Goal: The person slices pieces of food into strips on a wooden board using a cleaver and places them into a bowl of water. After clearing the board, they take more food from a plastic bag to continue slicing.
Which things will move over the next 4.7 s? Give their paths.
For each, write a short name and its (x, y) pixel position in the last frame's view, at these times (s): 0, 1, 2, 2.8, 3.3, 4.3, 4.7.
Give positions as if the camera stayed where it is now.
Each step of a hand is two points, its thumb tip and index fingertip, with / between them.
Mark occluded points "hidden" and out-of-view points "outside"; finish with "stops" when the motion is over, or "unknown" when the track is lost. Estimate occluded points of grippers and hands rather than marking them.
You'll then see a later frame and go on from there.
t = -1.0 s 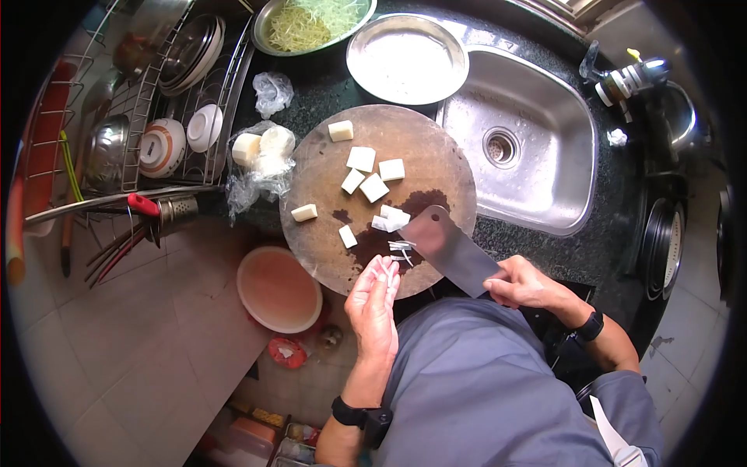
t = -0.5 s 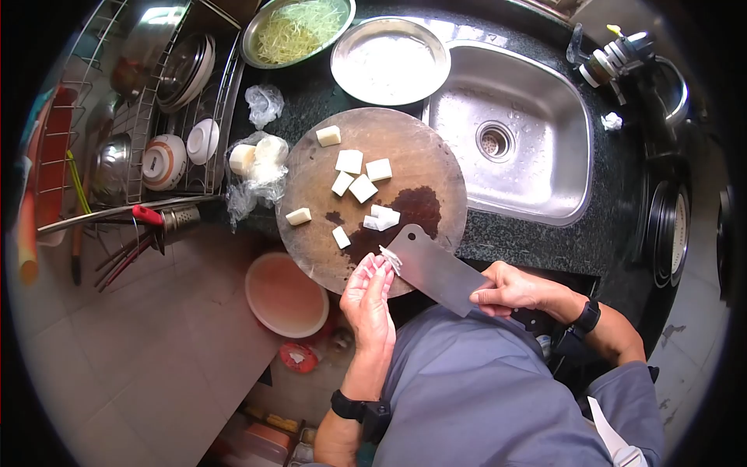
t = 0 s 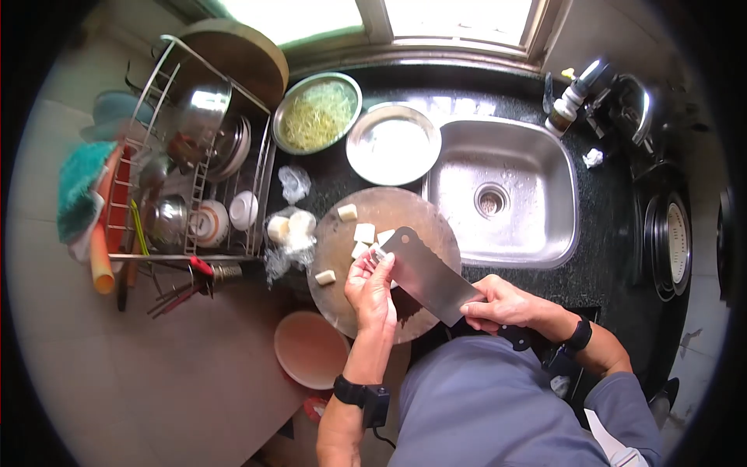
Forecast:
steel cleaver: (430, 276) (470, 212) (460, 241) (446, 273) (440, 287) (440, 245) (432, 240)
thin white food slice: hidden hidden hidden (400, 285) (400, 306) (393, 300) (393, 300)
left hand: (386, 255)/(373, 246) (395, 159)/(391, 152) (374, 179)/(374, 176) (399, 293)/(395, 283) (397, 312)/(399, 300) (306, 308)/(305, 304) (293, 263)/(267, 263)
right hand: (462, 310)/(471, 322) (492, 253)/(490, 263) (487, 283)/(485, 290) (482, 309)/(484, 308) (485, 316)/(480, 306) (459, 274)/(462, 283) (452, 266)/(462, 262)

